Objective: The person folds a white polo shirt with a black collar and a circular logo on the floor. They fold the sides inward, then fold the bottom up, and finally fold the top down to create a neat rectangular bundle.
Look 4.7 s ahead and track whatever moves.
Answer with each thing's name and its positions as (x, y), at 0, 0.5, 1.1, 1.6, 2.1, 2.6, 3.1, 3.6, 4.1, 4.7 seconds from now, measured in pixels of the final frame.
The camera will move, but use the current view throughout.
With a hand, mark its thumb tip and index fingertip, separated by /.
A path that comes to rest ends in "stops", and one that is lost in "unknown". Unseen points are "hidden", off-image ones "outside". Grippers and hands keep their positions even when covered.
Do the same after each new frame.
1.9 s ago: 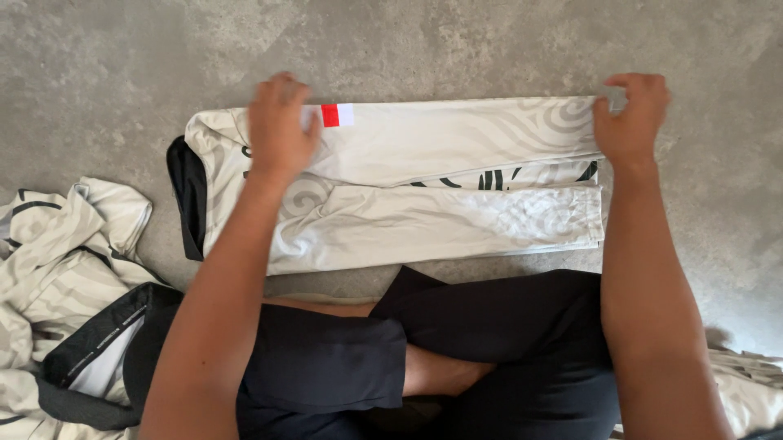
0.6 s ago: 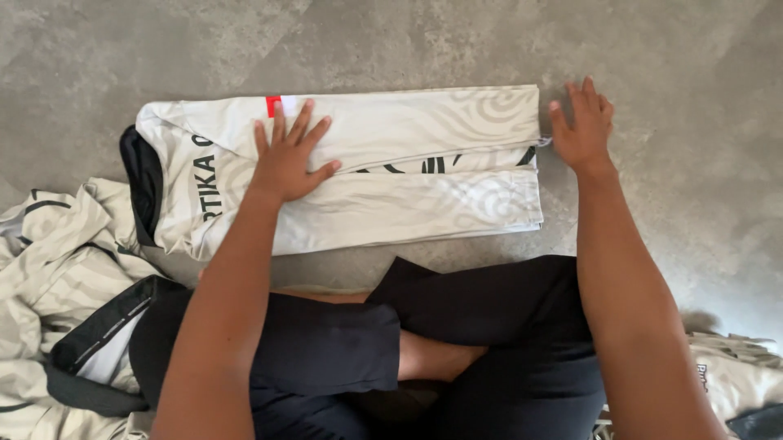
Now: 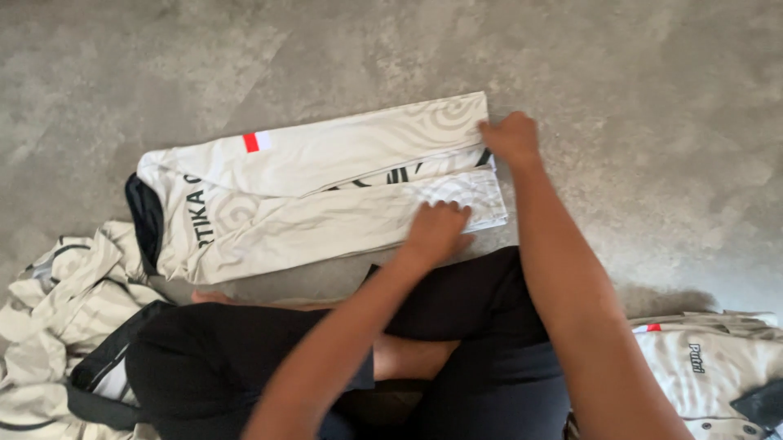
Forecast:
white polo shirt with black collar: (321, 191) (319, 188) (316, 189) (295, 191) stops
left hand: (470, 238)/(465, 214) (498, 224)/(490, 203) (493, 209)/(483, 209) (448, 210)/(443, 213) (409, 221)/(397, 225) (390, 199)/(379, 202) (376, 138)/(370, 134) (392, 152)/(371, 158) (372, 179)/(352, 157) (393, 146)/(375, 151)
right hand: (483, 124)/(503, 131) (477, 131)/(492, 129) (470, 132)/(487, 130) (421, 121)/(430, 108) (400, 126)/(401, 126) (390, 145)/(384, 134) (410, 123)/(406, 113) (419, 131)/(418, 125) (411, 145)/(407, 137) (404, 143)/(399, 136)

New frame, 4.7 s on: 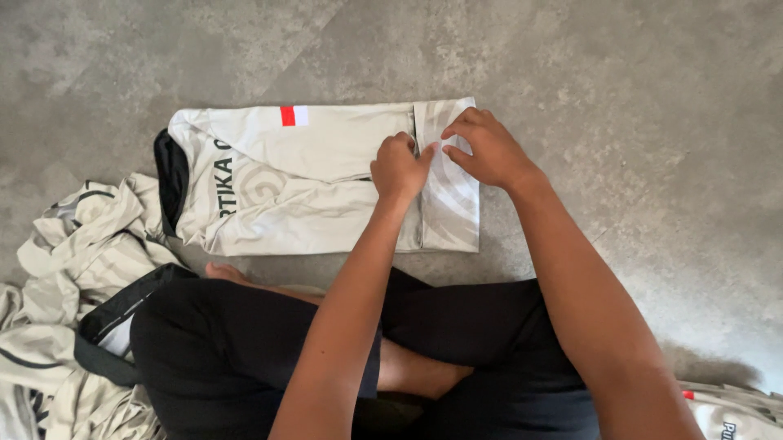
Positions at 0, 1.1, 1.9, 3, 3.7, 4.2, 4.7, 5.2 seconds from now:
left hand: (435, 150)/(415, 152) (477, 191)/(453, 143) (427, 219)/(399, 219) (411, 240)/(405, 238) (456, 242)/(467, 235) (466, 242)/(466, 246) (475, 260)/(472, 244) (446, 215)/(416, 171)
right hand: (449, 151)/(445, 142) (479, 119)/(465, 95) (428, 150)/(431, 117) (437, 180)/(440, 177) (434, 168)/(431, 147) (433, 169)/(431, 151) (433, 169)/(431, 153) (416, 156)/(426, 116)

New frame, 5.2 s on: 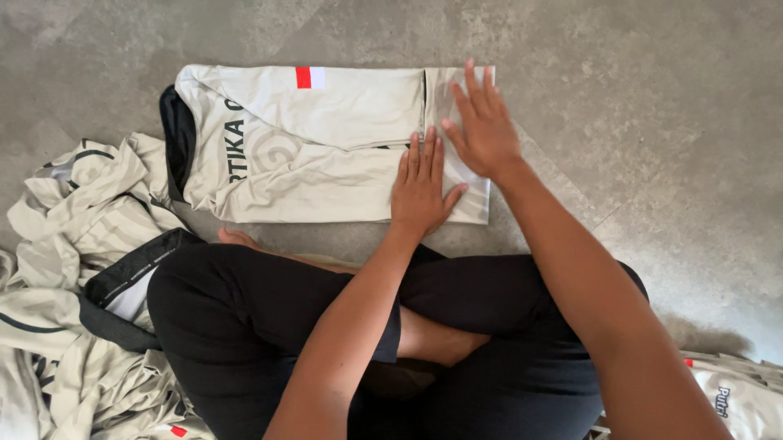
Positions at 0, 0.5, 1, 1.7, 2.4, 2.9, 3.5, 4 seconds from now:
white polo shirt with black collar: (330, 144) (330, 144) (330, 144) (330, 144) (330, 144) (328, 145) (404, 138) (446, 139)
left hand: (467, 184)/(439, 138) (466, 186)/(437, 139) (465, 189)/(437, 143) (465, 190)/(438, 144) (464, 189)/(437, 145) (464, 187)/(437, 145) (449, 174)/(430, 131) (278, 132)/(246, 118)
right hand: (442, 122)/(453, 80) (431, 135)/(436, 93) (418, 137)/(417, 102) (428, 129)/(423, 94) (463, 127)/(487, 121) (462, 129)/(465, 106) (545, 108)/(542, 86) (603, 115)/(610, 116)

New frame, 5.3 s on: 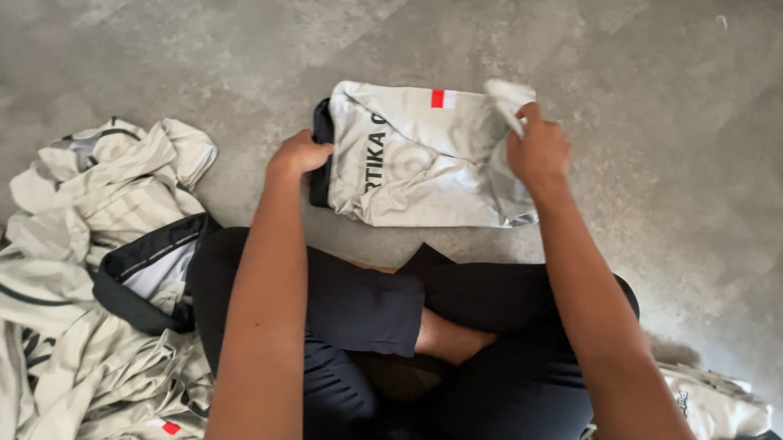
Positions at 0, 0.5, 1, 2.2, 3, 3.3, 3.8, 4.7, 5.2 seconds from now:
white polo shirt with black collar: (428, 155) (406, 155) (394, 151) (399, 154) (390, 160) (398, 165) (413, 166) stops
left hand: (341, 147)/(314, 141) (331, 149)/(319, 145) (331, 147)/(315, 141) (343, 207)/(333, 208) (392, 236)/(396, 210) (393, 225)/(382, 204) (372, 209)/(358, 174) (360, 124)/(344, 105) (363, 110)/(357, 111)
right hand: (519, 134)/(523, 122) (403, 128)/(415, 115) (351, 126)/(365, 113) (459, 179)/(474, 177) (444, 208)/(426, 185) (422, 214)/(422, 197) (447, 205)/(450, 182) (479, 133)/(497, 115) (489, 122)/(496, 117)

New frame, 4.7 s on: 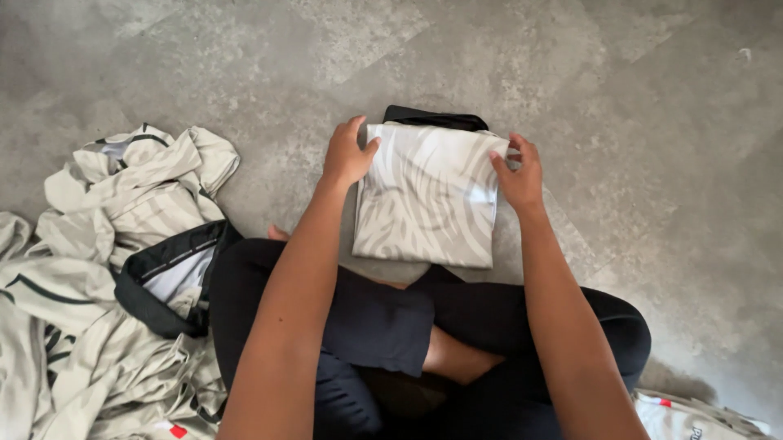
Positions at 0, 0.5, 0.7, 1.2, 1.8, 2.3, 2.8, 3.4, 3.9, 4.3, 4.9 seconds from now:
left hand: (378, 139)/(363, 121) (382, 126)/(376, 127) (384, 125)/(372, 125) (379, 136)/(370, 136) (376, 141)/(363, 125) (416, 149)/(411, 113) (420, 153)/(413, 120) (420, 153)/(413, 124) (393, 129)/(388, 109) (402, 135)/(404, 119) (405, 139)/(401, 126)
right hand: (495, 154)/(513, 137) (506, 144)/(513, 139) (508, 146)/(523, 134) (483, 167)/(493, 173) (486, 171)/(506, 150) (472, 147)/(487, 118) (453, 144)/(463, 128) (481, 125)/(478, 125) (480, 137)/(483, 134) (473, 133)/(472, 126) (451, 147)/(450, 128)

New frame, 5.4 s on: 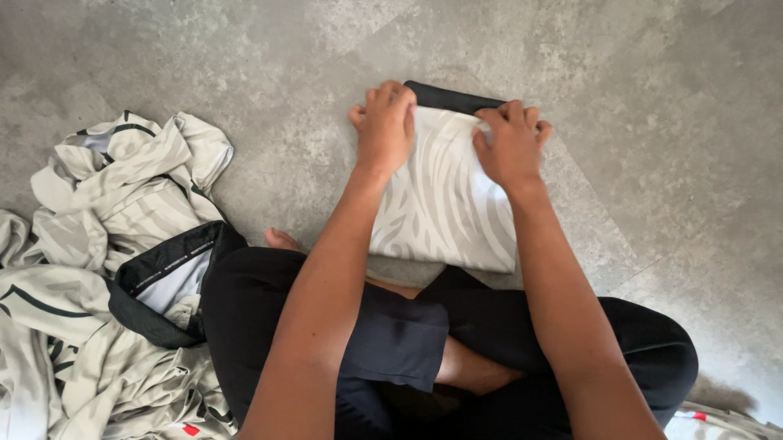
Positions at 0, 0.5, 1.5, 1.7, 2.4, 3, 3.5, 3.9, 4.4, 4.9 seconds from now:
white polo shirt with black collar: (448, 181) (451, 180) (457, 174) (455, 174) (458, 197) (464, 209) (471, 210) (468, 209) (482, 219) (473, 207)
left hand: (409, 112)/(410, 110) (388, 109)/(394, 106) (399, 88)/(389, 80) (399, 99)/(375, 98) (395, 190)/(365, 184) (393, 249)/(367, 233) (415, 238)/(404, 219) (428, 215)/(421, 210) (388, 166)/(395, 183) (419, 176)/(410, 167)
right hand: (478, 135)/(481, 120) (531, 135)/(538, 133) (547, 138)/(549, 133) (567, 135)/(564, 124) (522, 216)/(527, 210) (499, 276)/(523, 259) (500, 265)/(539, 227) (407, 234)/(430, 200) (466, 239)/(460, 221) (436, 255)/(465, 204)

